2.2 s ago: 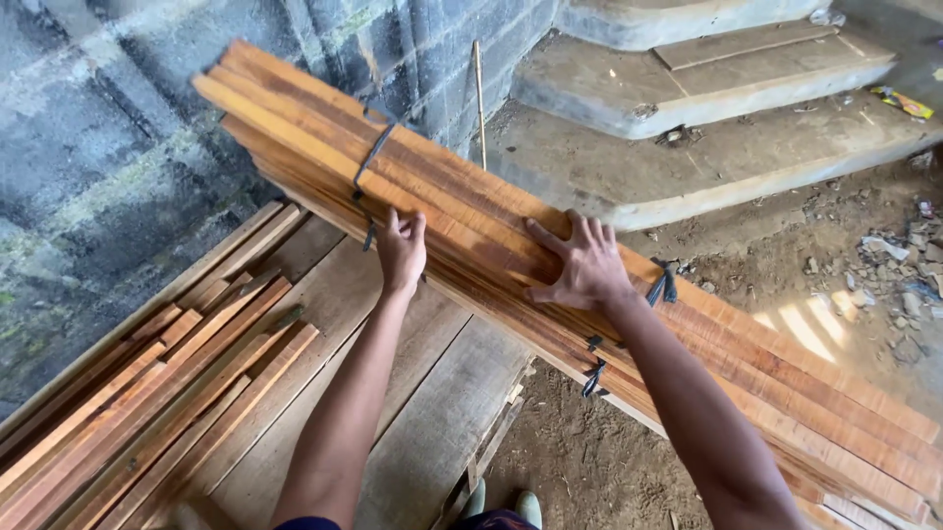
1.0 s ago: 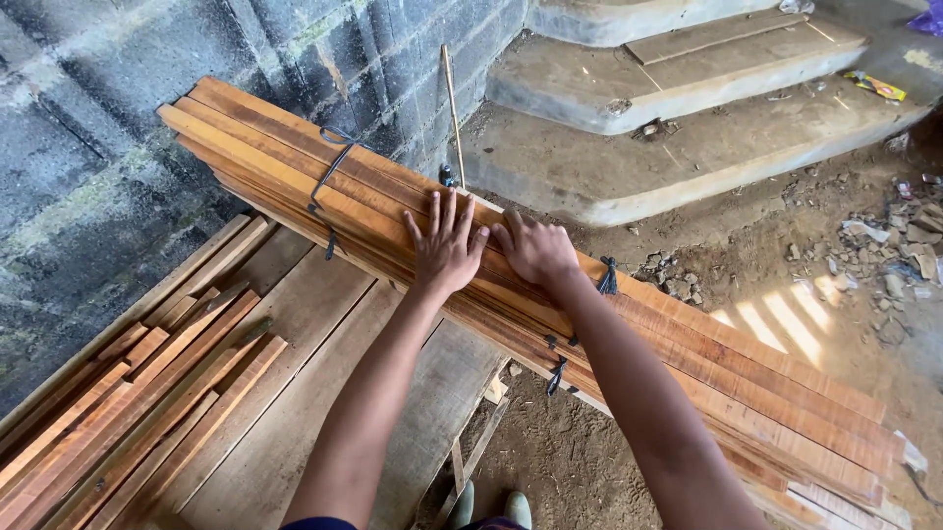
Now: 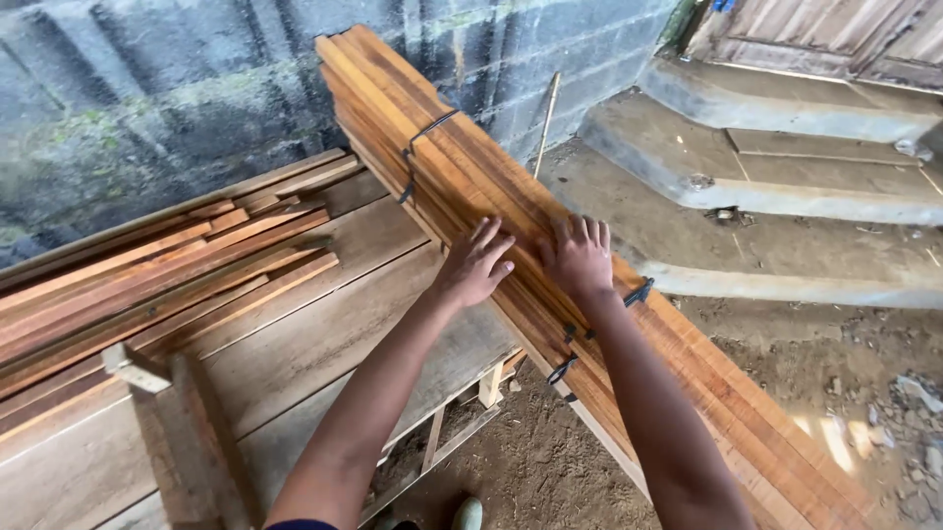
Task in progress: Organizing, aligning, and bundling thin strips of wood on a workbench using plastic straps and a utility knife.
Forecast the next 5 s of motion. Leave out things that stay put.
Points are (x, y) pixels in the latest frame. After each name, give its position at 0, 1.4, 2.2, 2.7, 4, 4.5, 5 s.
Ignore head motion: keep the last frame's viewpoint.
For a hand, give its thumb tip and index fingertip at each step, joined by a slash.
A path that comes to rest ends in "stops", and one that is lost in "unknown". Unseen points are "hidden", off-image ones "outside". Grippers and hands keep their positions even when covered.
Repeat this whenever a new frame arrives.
left hand: (514, 265)/(513, 241) outside outside outside outside outside outside
right hand: (539, 242)/(555, 219) (72, 438)/(56, 378) outside outside (90, 358)/(106, 329) (91, 324)/(107, 294) (105, 320)/(116, 298)

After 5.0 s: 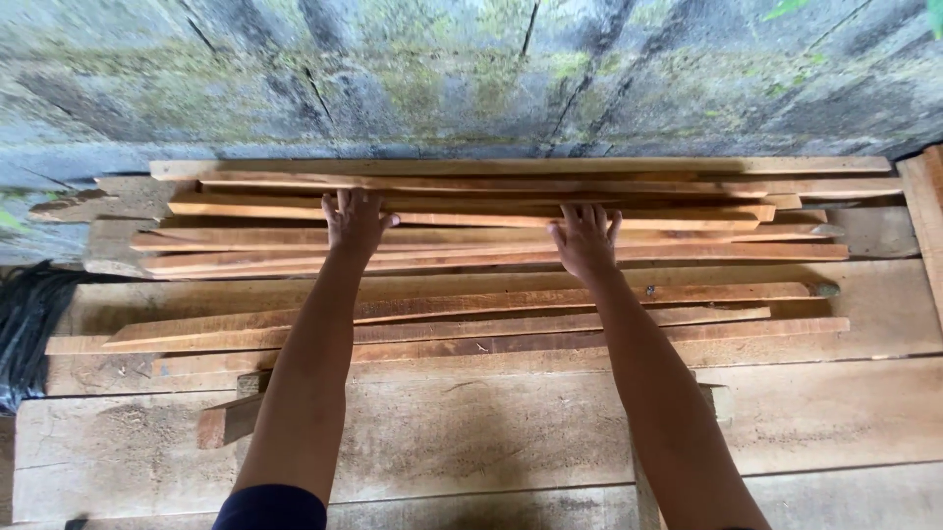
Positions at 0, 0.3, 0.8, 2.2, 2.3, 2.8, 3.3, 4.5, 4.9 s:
light orange wood strip: (466, 216) (464, 228) (474, 271) (466, 443) (467, 443) (458, 409) (460, 398) (460, 391) (464, 385)
left hand: (390, 216)/(378, 202) (389, 238)/(367, 208) (386, 288)/(359, 255) (376, 473)/(335, 445) (387, 469)/(351, 444) (398, 434)/(366, 410) (399, 423)/(374, 399) (390, 419)/(376, 394) (393, 411)/(380, 392)
right hand: (552, 227)/(563, 206) (563, 241)/(579, 220) (589, 282)/(601, 253) (579, 454)/(613, 421) (569, 451)/(598, 421) (551, 420)/(570, 393) (550, 421)/(569, 392) (555, 423)/(562, 395) (550, 414)/(556, 390)

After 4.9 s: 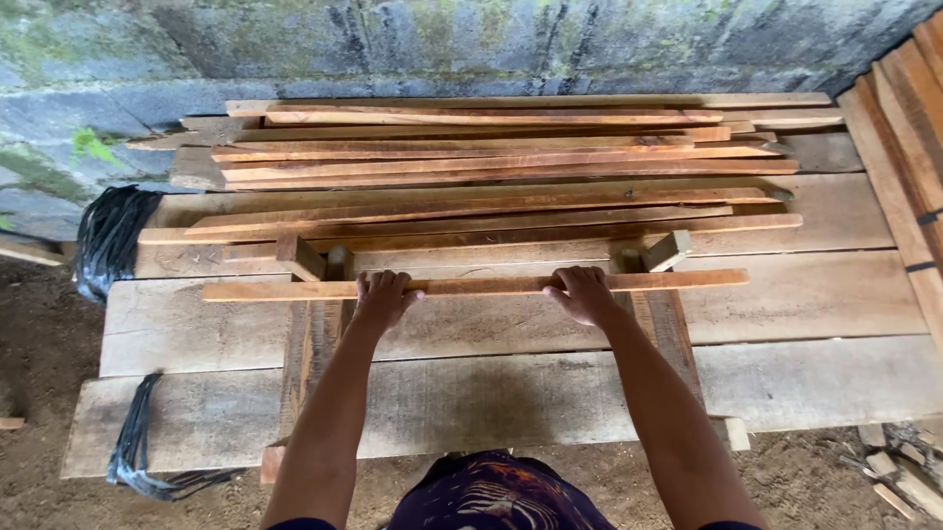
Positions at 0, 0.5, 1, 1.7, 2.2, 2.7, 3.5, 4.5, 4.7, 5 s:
reddish wood strip with dark knot: (454, 146) (454, 146) (454, 146) (454, 146) (454, 146) (454, 146) (454, 135) (462, 160) (461, 178) (462, 224)
left hand: (418, 292)/(406, 283) (410, 299)/(403, 277) (418, 295)/(404, 277) (429, 280)/(418, 284) (427, 274)/(415, 284) (403, 208)/(393, 214) (394, 154)/(388, 122) (372, 184)/(366, 152) (370, 202)/(359, 155) (375, 221)/(364, 210)
right hand: (548, 292)/(553, 278) (555, 294)/(564, 277) (549, 292)/(555, 268) (541, 280)/(551, 277) (543, 263)/(554, 281) (542, 206)/(553, 207) (551, 147)/(554, 120) (584, 166)/(590, 138) (590, 184)/(600, 153) (594, 208)/(602, 195)

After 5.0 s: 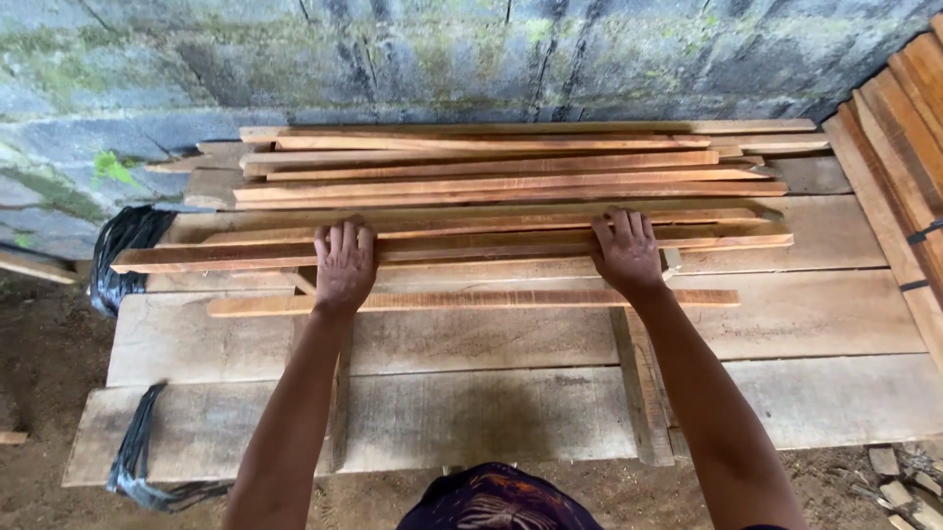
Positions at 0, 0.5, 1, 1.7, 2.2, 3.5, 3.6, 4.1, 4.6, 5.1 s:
reddish wood strip with dark knot: (460, 247) (466, 283) (468, 297) stops
left hand: (376, 244)/(366, 234) (397, 300)/(383, 275) (403, 308)/(391, 286) (407, 311)/(398, 291) (403, 312)/(393, 294) (402, 310)/(394, 293) (400, 307)/(390, 291) (411, 302)/(396, 279) (404, 313)/(400, 289) (403, 312)/(398, 283)
right hand: (588, 233)/(596, 221) (574, 288)/(587, 263) (567, 303)/(579, 281) (565, 312)/(575, 288) (577, 303)/(582, 286) (571, 306)/(574, 286) (572, 304)/(575, 286) (566, 301)/(570, 275) (577, 313)/(573, 284) (575, 307)/(582, 272)

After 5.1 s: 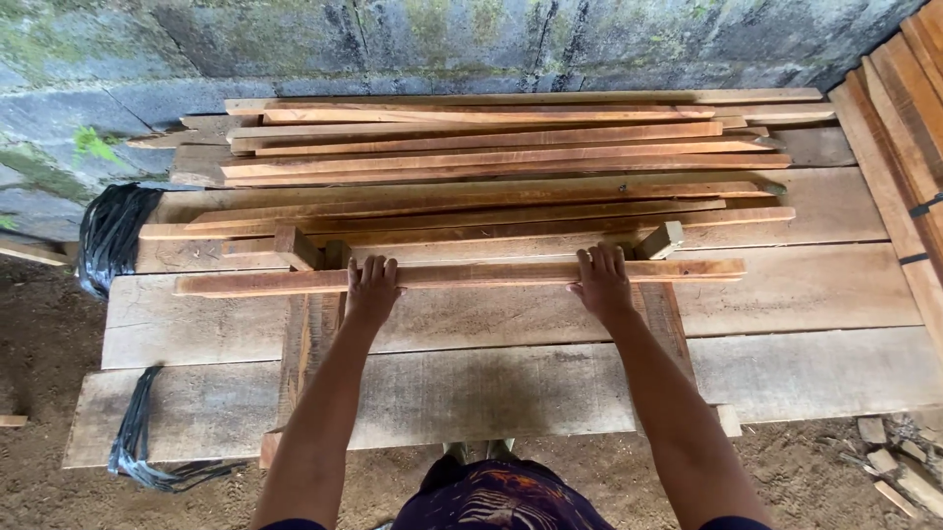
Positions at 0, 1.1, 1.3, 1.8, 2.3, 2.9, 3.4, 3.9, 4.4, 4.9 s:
long wood strip with pointed tip: (495, 158) (495, 158) (495, 158) (495, 158) (495, 158) (499, 172) (501, 170) (516, 181) (508, 253) (500, 301)
left hand: (398, 294)/(392, 265) (435, 271)/(424, 279) (438, 268)/(423, 279) (430, 248)/(415, 263) (402, 171)/(400, 164) (403, 165)/(403, 155) (403, 177)/(396, 153) (427, 194)/(401, 168) (421, 272)/(397, 250) (414, 317)/(408, 294)
right hand: (573, 288)/(580, 252) (519, 274)/(537, 276) (518, 274)/(537, 279) (535, 231)/(544, 230) (557, 161)/(563, 141) (561, 163)/(561, 148) (558, 165)/(563, 149) (574, 182)/(596, 146) (575, 261)/(596, 233) (557, 312)/(566, 289)

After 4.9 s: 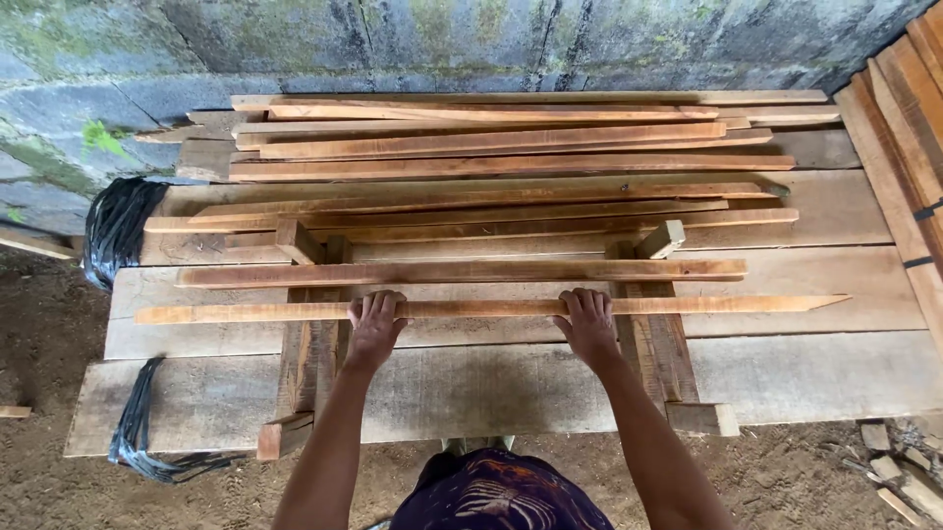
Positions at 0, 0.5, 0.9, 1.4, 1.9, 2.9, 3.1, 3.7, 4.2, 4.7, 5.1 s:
left hand: (408, 323)/(402, 300) (403, 321)/(401, 296) (406, 309)/(399, 294) (391, 311)/(394, 297) (392, 302)/(395, 287) (387, 307)/(392, 296) (389, 304)/(390, 295) (392, 303)/(390, 295) (393, 306)/(395, 292) (390, 303)/(395, 290) (414, 315)/(413, 264)
right hand: (553, 319)/(561, 296) (554, 317)/(563, 290) (564, 307)/(568, 288) (568, 301)/(569, 290) (564, 292)/(568, 284) (568, 299)/(567, 295) (567, 297)/(567, 291) (571, 298)/(571, 292) (566, 293)/(568, 288) (570, 292)/(566, 288) (551, 303)/(551, 256)

